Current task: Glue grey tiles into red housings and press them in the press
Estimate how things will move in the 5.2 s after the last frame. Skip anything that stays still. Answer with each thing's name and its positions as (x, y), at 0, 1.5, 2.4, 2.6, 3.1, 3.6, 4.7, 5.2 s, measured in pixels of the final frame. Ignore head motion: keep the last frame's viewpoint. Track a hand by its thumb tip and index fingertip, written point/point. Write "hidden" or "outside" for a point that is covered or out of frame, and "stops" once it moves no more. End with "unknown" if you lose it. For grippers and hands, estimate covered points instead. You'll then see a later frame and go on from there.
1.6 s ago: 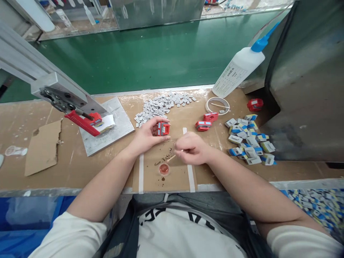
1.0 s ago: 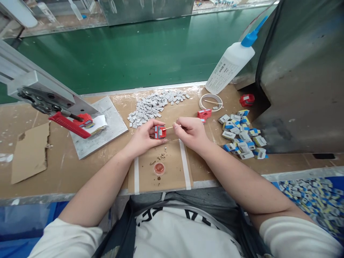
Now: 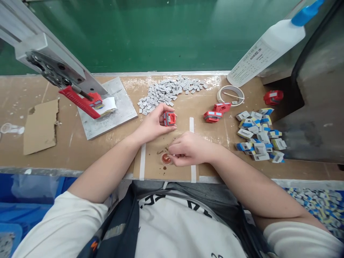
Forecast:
thin glue applicator stick: (169, 156) (178, 120) (178, 118) (180, 122) (169, 153) (170, 156) stops
left hand: (177, 130)/(173, 114) (178, 131)/(174, 116) (179, 131)/(174, 116) (180, 130)/(174, 115) (179, 125)/(173, 111) (171, 126)/(177, 113) (172, 128)/(180, 119) (172, 126)/(177, 119)
right hand: (171, 155)/(184, 157) (184, 119)/(197, 127) (184, 117)/(197, 126) (184, 121)/(199, 129) (167, 150)/(180, 148) (172, 125)/(177, 121) (174, 128)/(177, 128) (173, 127)/(173, 127)

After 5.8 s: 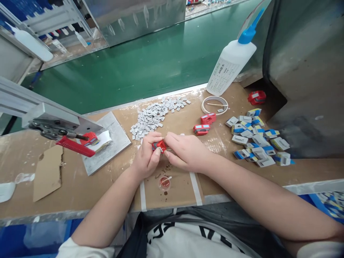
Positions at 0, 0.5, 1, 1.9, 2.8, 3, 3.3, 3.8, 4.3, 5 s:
red housing with grey tiles: (160, 145) (151, 143) (152, 143) (156, 144) (149, 143) (122, 157) (71, 180) (72, 175) (70, 174) (82, 150)
red housing with blue and white block: (90, 138) (90, 138) (90, 138) (90, 138) (90, 138) (90, 138) (90, 138) (90, 138) (91, 143) (112, 182)
blue and white plastic block: hidden hidden hidden (175, 143) (108, 167) (95, 171) (76, 178) (79, 170) (72, 178) hidden
red press lever: (76, 147) (76, 147) (76, 147) (76, 147) (76, 147) (76, 147) (76, 147) outside outside outside
left hand: (158, 150)/(161, 140) (163, 151)/(154, 136) (166, 153)/(160, 136) (166, 150)/(161, 134) (153, 147)/(151, 140) (128, 160)/(130, 154) (61, 183)/(76, 170) (64, 179)/(75, 166) (80, 175)/(70, 167) (96, 152)/(83, 145)
right hand: (163, 152)/(166, 149) (190, 132)/(190, 134) (234, 142)/(239, 146) (169, 153)/(167, 141) (156, 146)/(134, 128) (134, 169)/(110, 145) (74, 154)/(81, 153) outside (90, 153)/(87, 138) (71, 160)/(63, 136)

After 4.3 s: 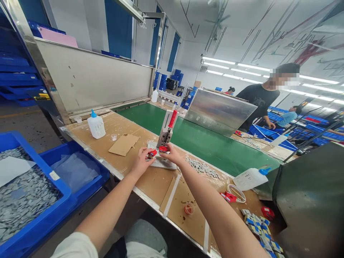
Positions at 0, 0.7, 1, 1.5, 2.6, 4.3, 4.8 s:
red housing with grey tiles: (152, 154) (156, 148) (161, 146) (162, 148) stops
red housing with blue and white block: (163, 149) (160, 176) stops
red press lever: (173, 119) (173, 119) (172, 117) (174, 131) (168, 152) (166, 153) (166, 150)
left hand: (155, 158)/(154, 151) (160, 154)/(159, 147) (164, 154)/(163, 144) (165, 153)/(164, 146) (166, 154)/(164, 147) (161, 146)/(165, 147) (162, 146)/(165, 148)
right hand: (161, 153)/(164, 146) (172, 151)/(173, 141) (172, 111)/(173, 109) (169, 130)/(169, 130) (166, 150)/(168, 150) (162, 155)/(165, 159) (162, 160)/(167, 162)

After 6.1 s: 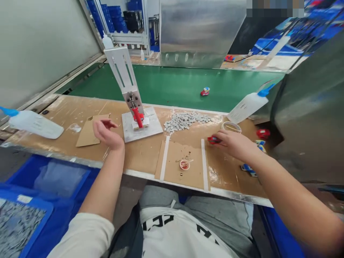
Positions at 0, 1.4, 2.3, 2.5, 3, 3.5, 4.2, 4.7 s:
thin glue applicator stick: (188, 162) (187, 163) (189, 163) (188, 162) (201, 137) (199, 136) (188, 162) (188, 162)
left hand: (104, 121)/(117, 122) (194, 137)/(194, 129) (191, 121)/(192, 121) (194, 132)/(192, 122) (194, 142)/(194, 134) (192, 143)/(193, 135) (194, 139)/(194, 129) (194, 139)/(193, 129)

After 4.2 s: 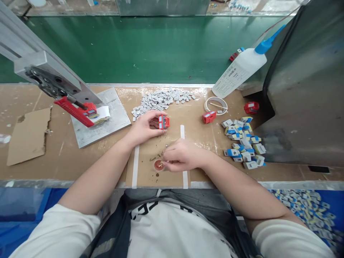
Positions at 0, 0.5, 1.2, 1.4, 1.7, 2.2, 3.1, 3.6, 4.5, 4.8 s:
small grey tile: hidden hidden (181, 105) (171, 118) (167, 118) (167, 120) (167, 122) hidden hidden hidden
left hand: (167, 133)/(168, 116) (168, 132)/(167, 118) (166, 129)/(164, 116) (164, 128)/(165, 116) (164, 128)/(166, 117) (163, 128)/(167, 117) (165, 129)/(169, 118) (163, 125)/(169, 115) (162, 129)/(169, 118) (163, 131)/(168, 122)
right hand: (162, 163)/(175, 165) (178, 120)/(182, 125) (180, 104)/(181, 108) (169, 118)/(171, 119) (167, 117)/(169, 118) (168, 120)/(165, 122) (168, 121)/(167, 123) (166, 126)/(168, 132) (165, 128)/(167, 134) (164, 129)/(168, 135)

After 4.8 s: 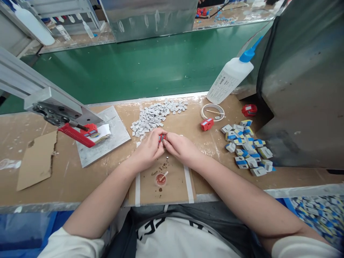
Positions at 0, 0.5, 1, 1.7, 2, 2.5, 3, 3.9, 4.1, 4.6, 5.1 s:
thin glue applicator stick: (164, 176) (164, 176) (164, 176) (164, 176) (164, 176) (164, 176) (162, 175) (174, 137) (173, 137) (171, 142) (163, 177)
left hand: (162, 143)/(167, 135) (160, 142)/(166, 133) (161, 145)/(166, 137) (160, 143)/(164, 135) (160, 144)/(164, 135) (158, 145)/(161, 133) (165, 145)/(163, 129) (171, 152)/(170, 135) stops
right hand: (162, 142)/(167, 147) (163, 142)/(166, 147) (164, 146)/(167, 153) (162, 144)/(166, 148) (162, 145)/(165, 148) (165, 145)/(170, 148) (162, 175)/(171, 176) (180, 132)/(191, 142) (178, 133)/(188, 142) (175, 139)/(186, 145) (165, 173)/(179, 176)

